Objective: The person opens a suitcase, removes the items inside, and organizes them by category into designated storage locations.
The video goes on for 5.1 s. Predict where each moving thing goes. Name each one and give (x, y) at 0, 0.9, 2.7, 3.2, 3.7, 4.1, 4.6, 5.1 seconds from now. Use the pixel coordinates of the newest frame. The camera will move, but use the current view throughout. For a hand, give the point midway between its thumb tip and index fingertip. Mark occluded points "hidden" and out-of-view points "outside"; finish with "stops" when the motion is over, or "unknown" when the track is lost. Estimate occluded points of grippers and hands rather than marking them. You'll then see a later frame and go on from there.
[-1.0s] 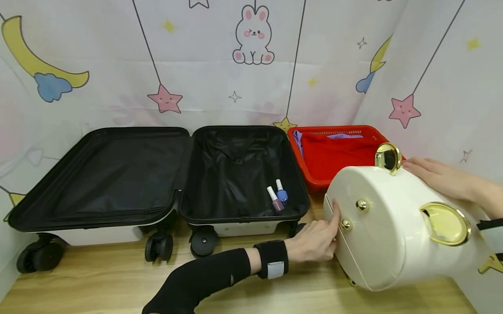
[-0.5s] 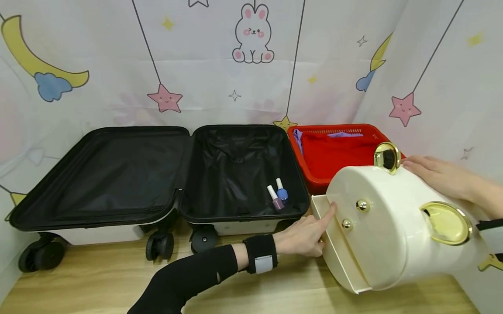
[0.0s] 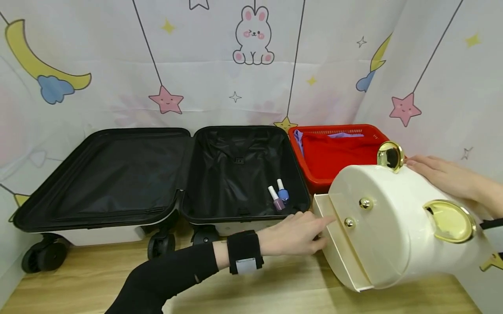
purple nail polish bottle: (277, 201) (281, 202) (334, 226) hidden hidden hidden hidden hidden
left hand: (322, 226) (271, 198) (331, 212) (328, 213) (305, 177) (276, 183) (279, 192) (274, 197)

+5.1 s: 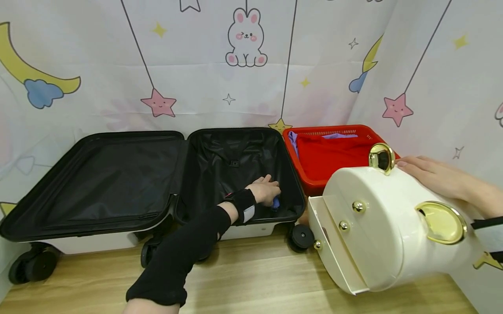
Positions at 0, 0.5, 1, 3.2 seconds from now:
blue nail polish bottle: (276, 202) (274, 200) (274, 176) (338, 254)
left hand: (269, 199) (265, 195) (271, 170) (330, 231)

